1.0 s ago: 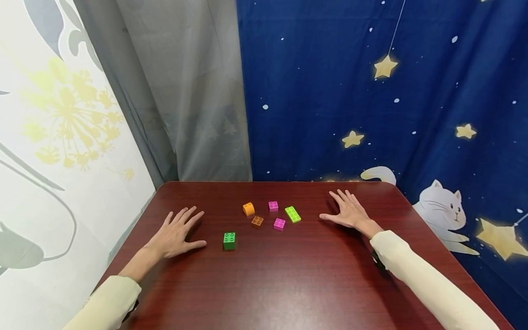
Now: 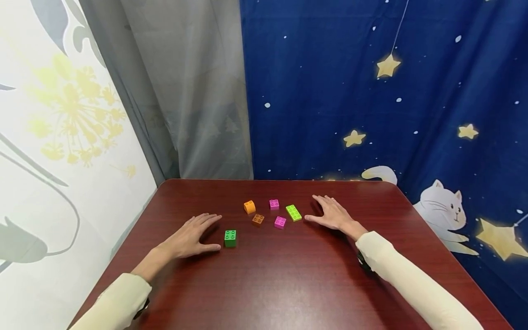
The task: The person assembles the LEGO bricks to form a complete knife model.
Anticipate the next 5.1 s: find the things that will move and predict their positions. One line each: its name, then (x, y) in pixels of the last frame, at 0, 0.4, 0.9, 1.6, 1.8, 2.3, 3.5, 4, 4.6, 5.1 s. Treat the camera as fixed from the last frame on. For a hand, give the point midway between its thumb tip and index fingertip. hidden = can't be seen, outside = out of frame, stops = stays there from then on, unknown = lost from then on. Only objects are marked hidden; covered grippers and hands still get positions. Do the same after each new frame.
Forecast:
dark green square brick: (230, 238) (230, 238) (230, 238) (232, 238) (234, 238) (240, 238) (243, 237) (242, 237) (242, 238) (245, 243)
lime green long brick: (294, 213) (294, 213) (294, 213) (292, 212) (293, 213) (293, 212) (280, 214) (265, 220) (252, 228) (245, 232)
left hand: (215, 233) (220, 233) (225, 236) (229, 239) (231, 240) (237, 241) stops
right hand: (306, 207) (299, 209) (291, 211) (289, 212) (290, 213) (288, 213) (274, 215) (260, 222) (246, 230) (237, 234)

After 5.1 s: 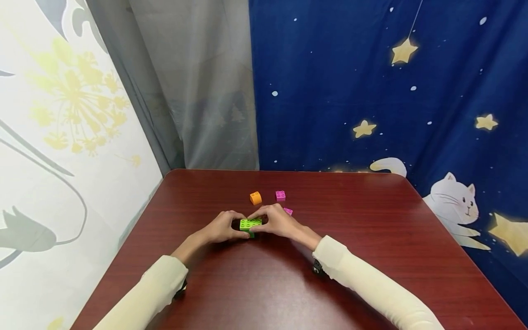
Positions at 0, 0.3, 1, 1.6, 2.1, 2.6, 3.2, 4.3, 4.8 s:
pink square brick: (288, 212) (288, 212) (288, 212) (288, 212) (288, 212) (288, 212) (286, 214) (280, 212) (267, 211)
right hand: (243, 226) (242, 226) (242, 227) (243, 228) (253, 226) (276, 208) (280, 214) (272, 213) (258, 213)

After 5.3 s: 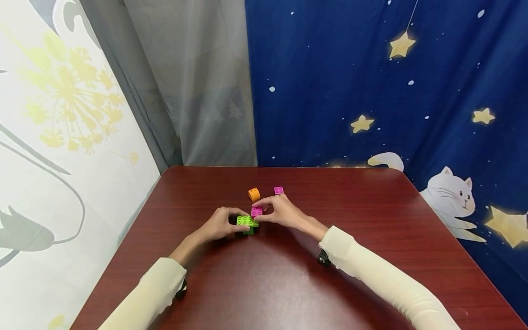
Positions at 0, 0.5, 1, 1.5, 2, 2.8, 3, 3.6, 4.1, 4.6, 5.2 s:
pink square brick: (257, 212) (249, 216) stops
brown flat square brick: (262, 206) (262, 206) (262, 206) (262, 206) (262, 206) (262, 206) (262, 206) (263, 206) (265, 206) (260, 204) (250, 210)
right hand: (248, 214) (242, 218) (239, 219) (240, 219) (240, 221) (256, 208) (255, 207) (255, 208) (258, 207) (253, 205) (242, 211)

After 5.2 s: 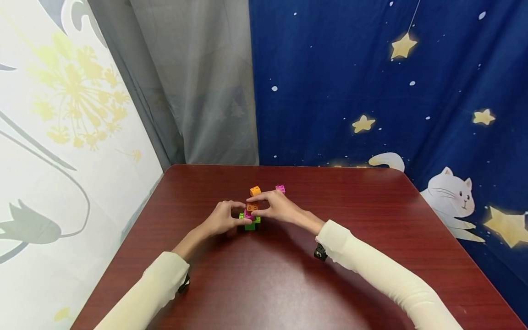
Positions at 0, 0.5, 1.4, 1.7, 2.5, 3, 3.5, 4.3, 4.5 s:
right hand: (244, 208) (241, 210) (241, 212) (241, 211) (244, 205) (264, 199) (276, 187) (273, 195) (273, 197)

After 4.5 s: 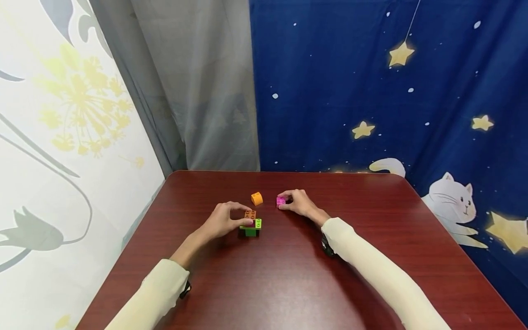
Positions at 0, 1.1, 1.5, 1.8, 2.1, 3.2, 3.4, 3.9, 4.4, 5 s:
pink square brick: (280, 202) (269, 202) (261, 207) (254, 210) (251, 212) stops
right hand: (274, 202) (261, 203) (253, 208) (247, 210) (244, 212) (243, 214) (244, 213) (245, 212) (260, 207) (257, 199)

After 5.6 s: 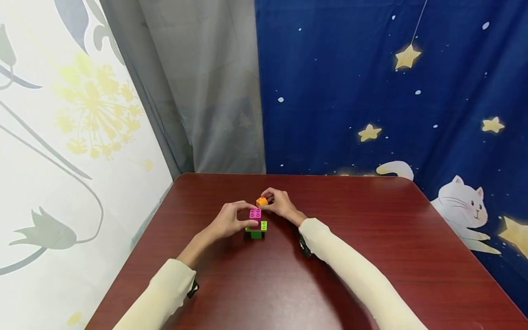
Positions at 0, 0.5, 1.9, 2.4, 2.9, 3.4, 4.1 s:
orange rounded brick: (262, 202) (269, 209) (269, 203) (257, 209) stops
right hand: (256, 202) (263, 209) (262, 202) (250, 209) stops

